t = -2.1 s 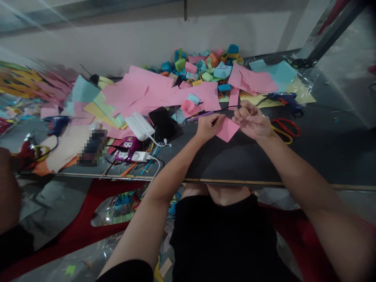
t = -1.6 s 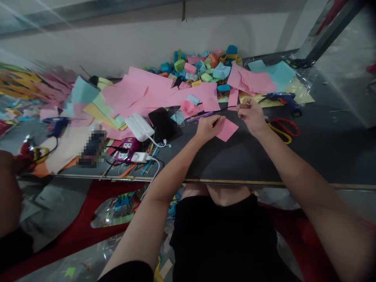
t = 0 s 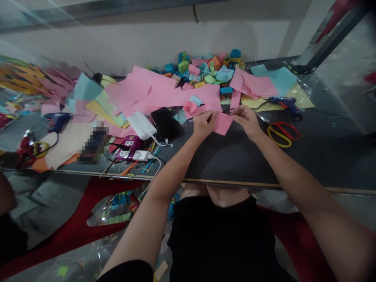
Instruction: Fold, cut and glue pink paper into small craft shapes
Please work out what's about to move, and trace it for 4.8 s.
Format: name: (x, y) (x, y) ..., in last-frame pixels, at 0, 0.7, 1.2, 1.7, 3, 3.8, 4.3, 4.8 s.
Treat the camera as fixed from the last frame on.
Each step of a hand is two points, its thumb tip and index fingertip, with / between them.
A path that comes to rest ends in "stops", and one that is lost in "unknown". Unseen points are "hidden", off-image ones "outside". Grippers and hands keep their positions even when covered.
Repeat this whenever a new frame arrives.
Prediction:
folded pink paper piece: (223, 123) (226, 122) (226, 118) (229, 120) (228, 117) (229, 117) (227, 117) (230, 113)
left hand: (217, 110)/(213, 120) (222, 115)/(222, 109) (223, 115)/(224, 116) (226, 121)/(229, 121) (227, 120)/(229, 113) (225, 118)/(226, 118) (220, 112)/(220, 112) (235, 131)/(235, 126)
right hand: (230, 118)/(236, 113) (230, 118)/(234, 122) (231, 117)/(230, 117) (233, 122)/(234, 115) (230, 118)/(226, 120) (234, 121)/(235, 116) (238, 118)/(238, 117) (232, 114)/(233, 120)

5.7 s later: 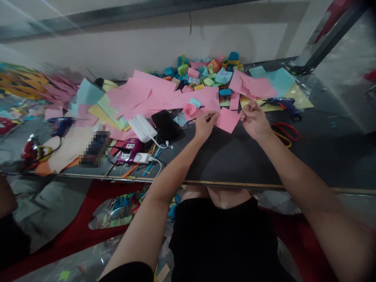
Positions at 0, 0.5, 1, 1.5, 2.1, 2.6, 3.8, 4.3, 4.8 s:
left hand: (218, 113)/(217, 114) (216, 113)/(216, 113) (217, 114)/(218, 114) (219, 114)/(218, 115) (216, 113)/(216, 113) (216, 114)/(215, 114) (216, 122)/(219, 121) (219, 124)/(223, 125) (220, 125)/(218, 127)
right hand: (244, 115)/(253, 110) (245, 120)/(252, 112) (245, 124)/(252, 116) (249, 127)/(255, 118) (257, 129)/(257, 117) (252, 126)/(254, 115) (228, 129)/(235, 119) (228, 130)/(234, 121) (227, 131)/(235, 121)

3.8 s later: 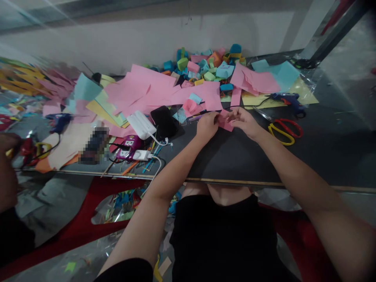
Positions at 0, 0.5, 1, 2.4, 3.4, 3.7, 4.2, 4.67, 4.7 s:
folded pink paper piece: (226, 121) (227, 121) (226, 120) (227, 121) (231, 116) (234, 111) (229, 112) (224, 114) (224, 114)
left hand: (217, 119)/(220, 117) (220, 121)/(224, 122) (221, 121)/(219, 124) (219, 108)/(222, 110) (224, 114)/(225, 114) (228, 117)/(227, 118) (223, 110)/(221, 114) stops
right hand: (229, 125)/(236, 116) (229, 127)/(235, 117) (228, 128)/(236, 118) (254, 111)/(245, 112) (228, 115)/(233, 117) (232, 108)/(236, 117) (228, 113)/(230, 119) (227, 116)/(237, 104) (227, 116)/(238, 104)

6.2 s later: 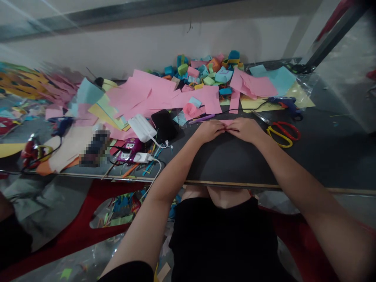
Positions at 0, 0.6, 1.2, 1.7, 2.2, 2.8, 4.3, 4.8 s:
folded pink paper piece: (227, 124) (228, 126) (227, 125) (226, 124) (229, 124) (227, 124) (226, 119) (224, 111)
left hand: (223, 132)/(227, 132) (222, 125)/(221, 128) (219, 123)/(219, 125) (217, 121)/(218, 122) (234, 139)/(224, 122) (239, 146)/(223, 122) (223, 112)/(226, 119) (225, 115)/(231, 120)
right hand: (228, 130)/(225, 132) (231, 126)/(232, 128) (230, 122)/(233, 123) (233, 121)/(233, 120) (232, 121)/(226, 116) (225, 135)/(225, 122) (220, 127)/(223, 130) (221, 122)/(223, 133)

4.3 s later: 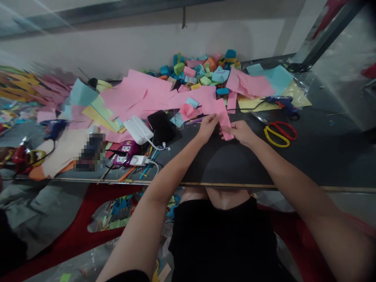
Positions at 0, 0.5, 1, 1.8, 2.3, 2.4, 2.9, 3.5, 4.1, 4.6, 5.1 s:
folded pink paper piece: (224, 120) (221, 111) (225, 109) (227, 111) (228, 113) (229, 114) (230, 117) (231, 121) (225, 116) (226, 120) (227, 120)
left hand: (221, 112)/(223, 120) (223, 115)/(229, 120) (226, 117)/(227, 129) (230, 124)/(230, 133) (230, 124)/(230, 133) (231, 125)/(231, 135) (233, 129)/(229, 135) (233, 134)/(232, 137) (229, 130)/(228, 133) (224, 134)/(223, 137) (224, 127)/(219, 131)
right hand: (218, 128)/(221, 131) (218, 123)/(221, 134) (225, 119)/(228, 127) (224, 121)/(227, 129) (224, 121)/(227, 129) (226, 119)/(230, 130) (227, 118)/(232, 130) (231, 114)/(241, 129) (248, 106)/(249, 103) (227, 130)/(224, 132) (228, 125)/(223, 127)

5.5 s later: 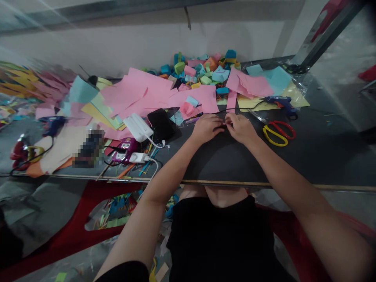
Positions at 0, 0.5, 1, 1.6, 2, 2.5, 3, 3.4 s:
folded pink paper piece: (224, 123) (229, 124) (225, 121) (216, 100) (237, 115) (224, 118) (225, 119) (228, 121)
left hand: (224, 128)/(222, 124) (224, 124)/(224, 125) (215, 117)/(214, 120) (206, 111)/(207, 114) (228, 123)/(227, 116) (218, 112)/(221, 114) (221, 120)/(222, 121) (220, 121)/(224, 122)
right hand: (229, 124)/(224, 121) (229, 128)/(231, 122) (239, 122)/(240, 116) (234, 114)/(234, 111) (231, 113)/(225, 118) (225, 117)/(225, 120) (228, 120)/(225, 121) (234, 123)/(234, 118)

